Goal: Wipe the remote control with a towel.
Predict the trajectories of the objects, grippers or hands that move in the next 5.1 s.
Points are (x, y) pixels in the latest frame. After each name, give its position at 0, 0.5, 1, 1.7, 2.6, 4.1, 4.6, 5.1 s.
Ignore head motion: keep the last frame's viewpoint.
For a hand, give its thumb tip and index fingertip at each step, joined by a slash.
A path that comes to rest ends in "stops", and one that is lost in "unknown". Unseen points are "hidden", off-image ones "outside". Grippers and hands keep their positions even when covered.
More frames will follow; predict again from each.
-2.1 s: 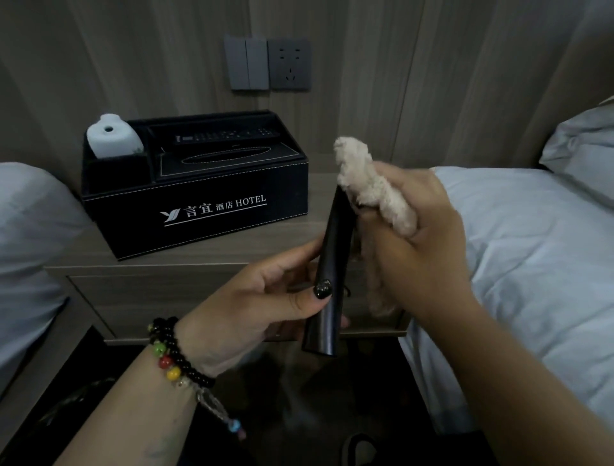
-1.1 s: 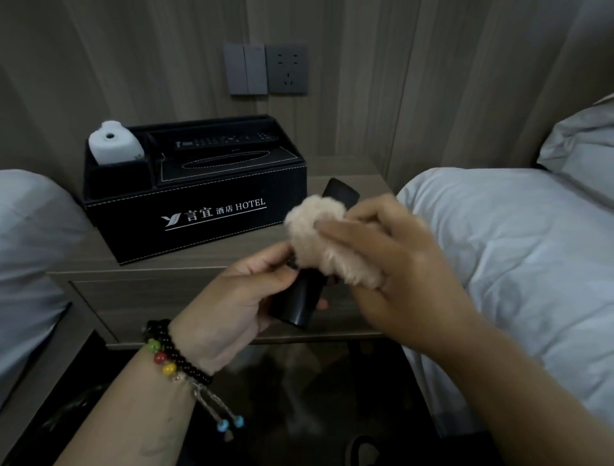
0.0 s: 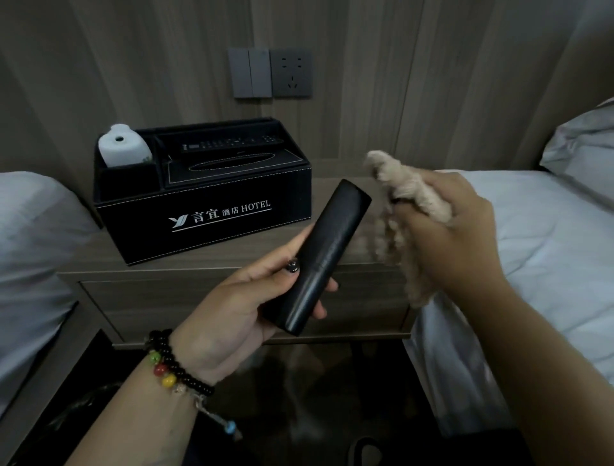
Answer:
beige fluffy towel: (403, 211) (416, 218) (412, 236) (320, 238) (267, 284) (452, 233) (422, 230) (346, 226)
short black remote control: (319, 256) (321, 255) (348, 259) (305, 246) (262, 219) (360, 183) (356, 184) (353, 195)
left hand: (300, 278)/(325, 234) (317, 272)/(328, 224) (333, 291)/(347, 233) (282, 244)/(314, 236) (245, 225)/(288, 217) (369, 194)/(346, 192) (377, 185)/(354, 198) (177, 121)/(190, 106)
right hand: (396, 198)/(393, 172) (411, 198)/(411, 180) (404, 216)/(395, 213) (335, 257)/(322, 217) (290, 304)/(259, 258) (462, 200)/(455, 210) (423, 201)/(415, 190) (338, 227)/(341, 190)

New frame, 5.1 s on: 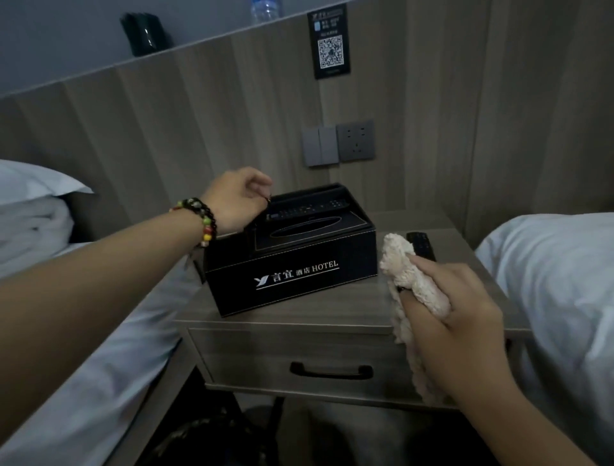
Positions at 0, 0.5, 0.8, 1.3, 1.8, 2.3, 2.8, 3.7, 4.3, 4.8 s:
beige fluffy towel: (410, 293) (352, 284) (369, 278) (442, 311) (364, 349) (358, 349) (344, 365) (379, 326) (378, 328) (380, 332)
long black remote with white labels: (307, 208) (313, 209) (305, 181) (346, 284) (352, 281) (355, 283) (328, 282) (335, 300) (329, 307) (333, 304)
left hand: (263, 201)/(273, 188) (305, 216)/(290, 216) (294, 193)/(287, 197) (336, 281)/(372, 275) (348, 281)/(375, 274) (351, 299)/(378, 290) (322, 292)/(352, 276) (330, 283)/(362, 290) (325, 295)/(354, 292) (319, 286)/(344, 289)
right hand: (402, 293)/(403, 258) (348, 282)/(347, 251) (365, 273)/(362, 245) (434, 331)/(426, 284) (373, 369)/(357, 318) (374, 376)/(353, 321) (355, 391)/(337, 332) (393, 349)/(378, 294) (386, 349)/(378, 296) (385, 353)/(380, 297)

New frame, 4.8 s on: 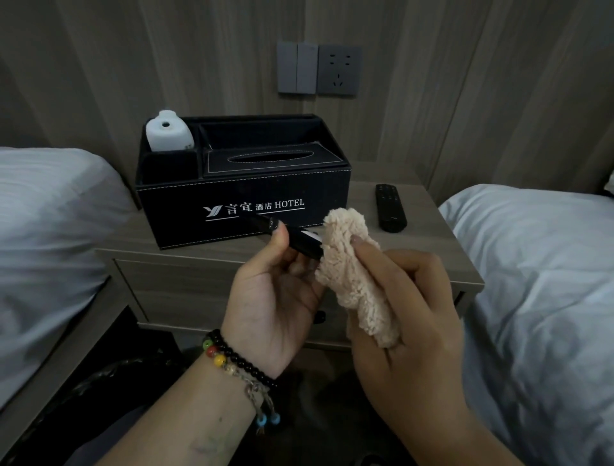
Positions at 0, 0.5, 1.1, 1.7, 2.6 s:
beige fluffy towel: (353, 272) (348, 308) (349, 298) (411, 254) (463, 247)
long black remote with white labels: (299, 240) (299, 235) (352, 239) (366, 299) (378, 273)
left hand: (287, 216)/(311, 229) (296, 227)/(337, 233) (333, 259)/(368, 263) (368, 293)/(390, 285) (385, 309)/(385, 254)
right hand: (354, 296)/(359, 233) (354, 322)/(350, 257) (348, 303)/(353, 252) (397, 273)/(411, 228) (458, 239)/(450, 213)

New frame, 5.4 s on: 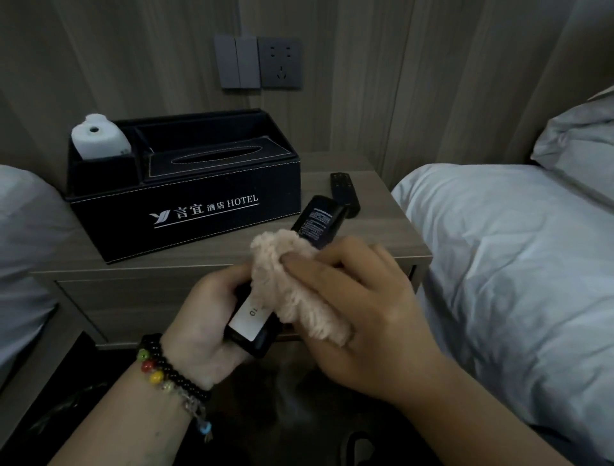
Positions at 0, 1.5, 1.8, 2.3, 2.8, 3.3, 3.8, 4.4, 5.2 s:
beige fluffy towel: (293, 283) (322, 254) (314, 267) (359, 246) (371, 238) (268, 323) (257, 338) (388, 217) (410, 216)
long black remote with white labels: (286, 274) (288, 262) (293, 271) (298, 290) (291, 284) (255, 253) (277, 252) (323, 298) (310, 295)
left hand: (308, 275)/(331, 280) (279, 251)/(310, 264) (284, 261)/(315, 275) (315, 282)/(333, 277) (311, 286)/(320, 248) (248, 229)/(286, 232) (263, 243)/(289, 212) (327, 283)/(348, 252) (311, 276)/(337, 249)
right hand: (293, 297)/(292, 252) (321, 266)/(324, 228) (312, 283)/(317, 240) (345, 244)/(350, 220) (360, 234)/(358, 214) (266, 342)/(258, 293) (258, 348)/(248, 306) (379, 217)/(380, 214) (398, 205)/(394, 202)

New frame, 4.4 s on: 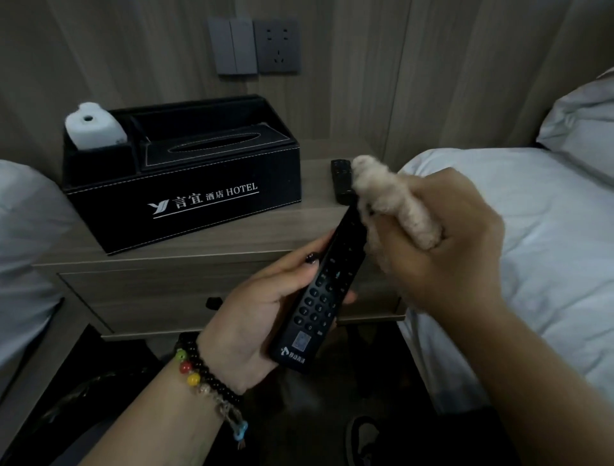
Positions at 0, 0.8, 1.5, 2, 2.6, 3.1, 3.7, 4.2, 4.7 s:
beige fluffy towel: (389, 202) (412, 200) (373, 211) (382, 236) (339, 225) (230, 337) (317, 241) (349, 223) (345, 226)
long black remote with white labels: (324, 285) (311, 282) (310, 292) (304, 285) (288, 285) (292, 283) (298, 281) (313, 281) (310, 285)
left hand: (328, 270)/(349, 238) (311, 263)/(337, 235) (314, 270)/(343, 246) (303, 266)/(332, 238) (290, 252)/(312, 239) unknown
right hand: (380, 201)/(381, 199) (400, 189)/(395, 187) (365, 211)/(362, 197) (368, 212)/(365, 212) (325, 228)/(330, 212) (231, 350)/(223, 302) (302, 250)/(309, 219) (334, 231)/(338, 206) (330, 237)/(335, 213)

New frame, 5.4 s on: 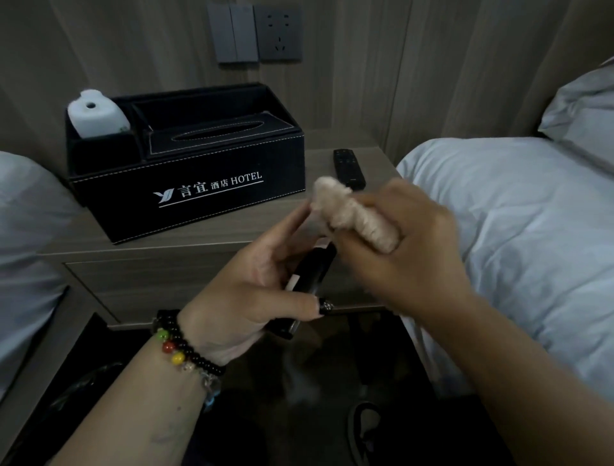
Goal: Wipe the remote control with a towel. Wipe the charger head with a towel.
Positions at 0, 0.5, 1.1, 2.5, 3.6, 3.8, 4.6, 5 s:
beige fluffy towel: (350, 213) (389, 189) (347, 224) (342, 211) (409, 207) (409, 207) (223, 219) (186, 220)
long black remote with white labels: (309, 274) (323, 273) (314, 270) (174, 160) (320, 165) (319, 167) (305, 162) (305, 162)
black hotel tissue box organizer: (188, 163) (188, 163) (188, 163) (146, 153) (146, 160) stops
white charger head: (97, 114) (97, 114) (97, 114) (97, 114) (97, 114) (97, 114) (97, 114) outside
left hand: (323, 317)/(323, 211) (314, 313)/(350, 244) (306, 231)/(342, 227) (202, 181)/(184, 142) (325, 156)/(300, 159) (325, 153)/(300, 153) (77, 116)/outside (71, 108)/(48, 118)
right hand: (331, 224)/(340, 204) (375, 187)/(382, 200) (333, 219)/(334, 207) (330, 174)/(333, 186) (410, 165)/(412, 188) (408, 167)/(412, 189) (205, 212)/(205, 200) (169, 212)/(171, 202)

